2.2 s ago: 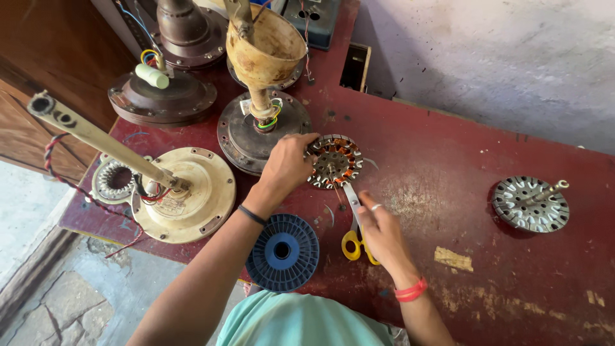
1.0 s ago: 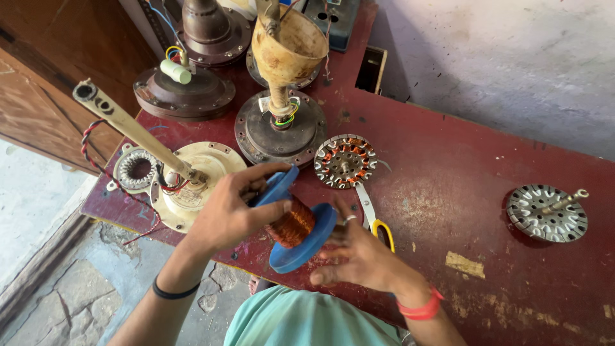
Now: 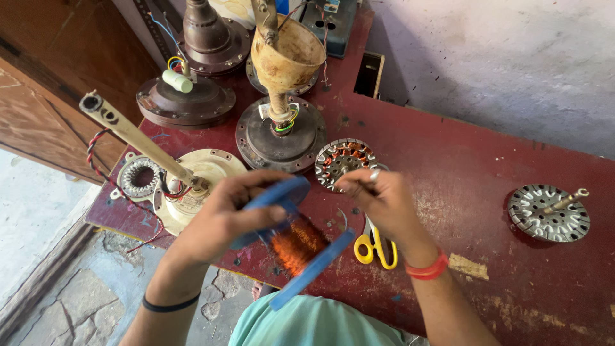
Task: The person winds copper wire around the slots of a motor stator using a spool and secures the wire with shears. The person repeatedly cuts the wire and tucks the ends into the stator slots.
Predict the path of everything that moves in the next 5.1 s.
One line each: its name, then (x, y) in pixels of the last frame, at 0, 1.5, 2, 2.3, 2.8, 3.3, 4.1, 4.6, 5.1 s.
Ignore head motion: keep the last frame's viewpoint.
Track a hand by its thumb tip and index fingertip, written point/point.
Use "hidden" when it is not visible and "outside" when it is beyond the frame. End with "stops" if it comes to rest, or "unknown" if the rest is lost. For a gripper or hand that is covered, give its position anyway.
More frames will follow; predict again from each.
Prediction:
blue spool of copper wire: (296, 242) (260, 233) (265, 253) stops
thin copper wire strand: (332, 189) (306, 191) (302, 212) (310, 192) (294, 200) (290, 208) (344, 153) (336, 186) (328, 171)
left hand: (286, 209)/(294, 176) (281, 247)/(267, 188) (328, 174)/(303, 172) (334, 158)/(327, 165) (321, 131)/(331, 134) (334, 137)/(350, 126) (347, 158)/(343, 179) (334, 153)/(342, 171) (339, 215)/(339, 223)
right hand: (337, 190)/(334, 184) (313, 203)/(316, 193) (298, 235)/(298, 230) (300, 231)/(299, 229) (299, 227)/(298, 226) (297, 227)/(296, 227) (350, 134)/(352, 145) (339, 189)/(332, 187) (334, 159)/(332, 161)

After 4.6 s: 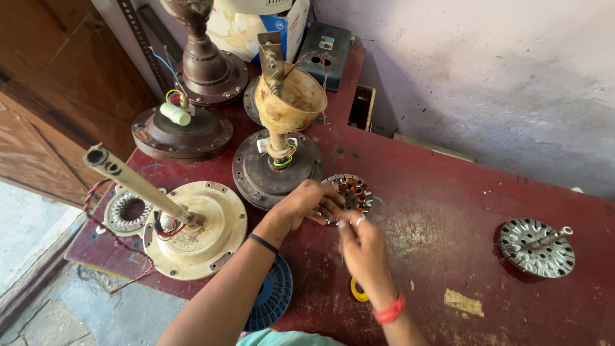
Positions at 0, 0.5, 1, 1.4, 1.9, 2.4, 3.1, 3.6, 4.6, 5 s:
thin copper wire strand: (336, 219) (328, 203) (325, 239) (315, 255) (309, 239) (340, 225) (344, 199) (344, 197) (326, 219) (333, 240)
left hand: (335, 186)/(342, 203) (340, 249)/(340, 256) (329, 213)/(337, 213) (316, 178)/(326, 183) (312, 173)/(325, 168) (344, 187)/(356, 172) (345, 228)/(342, 238) (339, 225)/(344, 230) (321, 262)/(327, 263) (327, 228)/(319, 232)
right hand: (340, 223)/(333, 221) (334, 191)/(332, 193) (327, 272)/(322, 271) (317, 269)/(317, 267) (307, 270)/(306, 273) (352, 248)/(336, 251) (356, 195)/(353, 200) (349, 183)/(347, 189) (328, 208)/(326, 204) (385, 285)/(380, 296)

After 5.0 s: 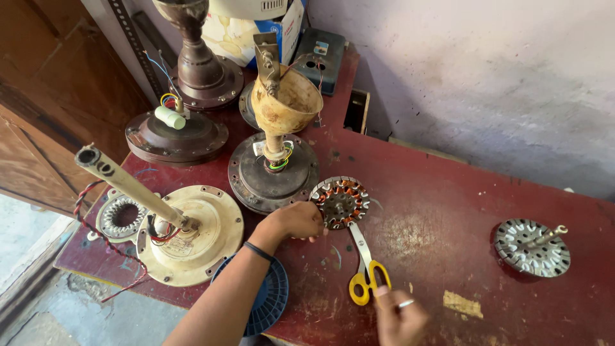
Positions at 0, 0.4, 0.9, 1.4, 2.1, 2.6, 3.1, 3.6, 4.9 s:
thin copper wire strand: (332, 245) (340, 216) (305, 214) (315, 203) (341, 167) (334, 173) (341, 154) (333, 160) (341, 161)
left hand: (324, 232)/(317, 237) (332, 209)/(316, 217) (328, 178)/(317, 187) (335, 164)/(325, 171) (338, 146)/(329, 161) (336, 144)/(326, 159) (334, 140)/(324, 155) (325, 140)/(321, 148) (335, 167)/(333, 162)
right hand: (384, 289)/(379, 301) (416, 279)/(415, 280) (405, 277)/(409, 282) (401, 278)/(402, 284) (375, 185)/(375, 173) (342, 182)/(336, 174) (349, 149)/(349, 148) (342, 159)/(343, 157) (348, 159)/(343, 156)

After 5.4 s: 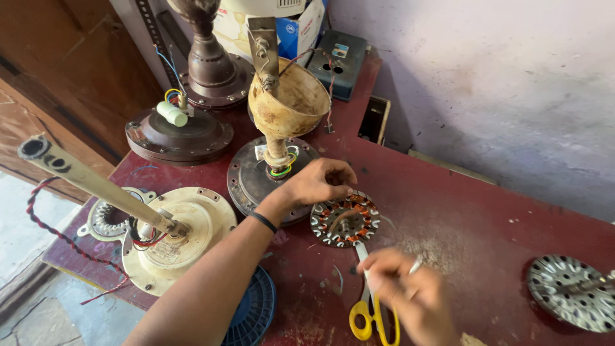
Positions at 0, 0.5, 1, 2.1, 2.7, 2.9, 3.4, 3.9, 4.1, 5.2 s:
thin copper wire strand: (343, 217) (376, 216) (340, 218) (328, 210) (334, 226) (333, 265) (324, 267) (322, 267) (325, 266) (336, 208)
left hand: (350, 196)/(350, 187) (348, 199)/(354, 187) (345, 202)/(349, 187) (340, 183)/(344, 183) (340, 206)/(342, 195) (339, 206)/(339, 194) (336, 208)/(330, 195) (346, 214)/(339, 195) (348, 209)/(340, 198) (342, 155)/(334, 179)
right hand: (377, 282)/(374, 281) (426, 242)/(413, 233) (338, 243)/(336, 248) (320, 229)/(320, 232) (332, 248)/(329, 250) (335, 308)/(332, 307) (324, 307)/(324, 309) (308, 310)/(312, 310) (310, 299)/(313, 300) (340, 236)/(348, 233)

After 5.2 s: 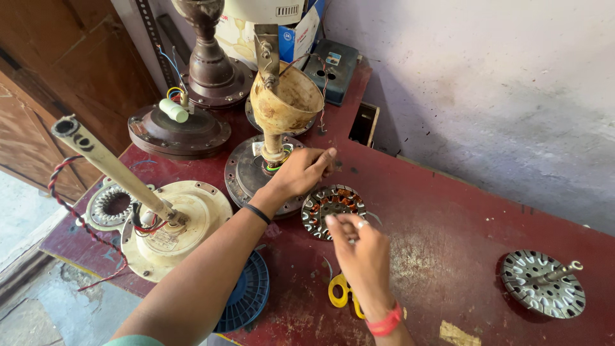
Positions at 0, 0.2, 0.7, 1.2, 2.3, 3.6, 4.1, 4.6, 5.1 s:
blue spool of copper wire: (240, 294) (240, 294) (240, 294) (240, 294) (240, 294) (240, 294) (226, 290) (268, 316) (243, 279)
thin copper wire strand: (329, 197) (317, 193) (330, 170) (339, 223) (319, 251) (302, 241) (290, 294) (330, 236) (311, 245)
left hand: (335, 149)/(327, 172) (331, 148)/(324, 171) (324, 153)/(325, 167) (330, 193)/(332, 186) (326, 197)/(334, 180) (350, 172)/(348, 168) outside/(254, 267) (259, 316)/(258, 255) (208, 267)/(214, 225)
right hand: (332, 222)/(339, 221) (311, 209)/(321, 208) (333, 174)/(338, 176) (351, 260)/(347, 267) (322, 279)/(321, 278) (260, 326)/(263, 318) (297, 294)/(299, 293) (339, 232)/(337, 226) (326, 262)/(318, 260)

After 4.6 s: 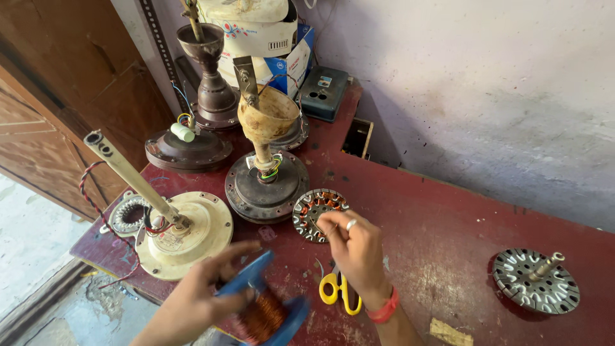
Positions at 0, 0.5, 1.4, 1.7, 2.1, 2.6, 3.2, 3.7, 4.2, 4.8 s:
blue spool of copper wire: (261, 309) (233, 265) (205, 250) (206, 241) (213, 239) (238, 241) (237, 278) (229, 290) stops
thin copper wire strand: (312, 231) (297, 240) (272, 254) (290, 235) (298, 236) (277, 259) (308, 242) (336, 224) (366, 218) (327, 170)
left hand: (249, 302)/(252, 251) (198, 245)/(207, 215) (188, 250)/(172, 228) (189, 243)/(170, 234) (196, 244)/(176, 239) (233, 250)/(201, 239) (229, 285)/(213, 242) (278, 293)/(274, 248) (345, 227)/(339, 243) (320, 181)/(329, 191)
right hand: (320, 227)/(319, 222) (303, 250)/(298, 249) (280, 259)/(282, 257) (322, 239)/(317, 237) (345, 245)/(341, 243) (283, 266)/(282, 256) (333, 237)/(333, 229) (354, 226)/(358, 216) (409, 212)/(416, 207) (324, 265)/(334, 251)

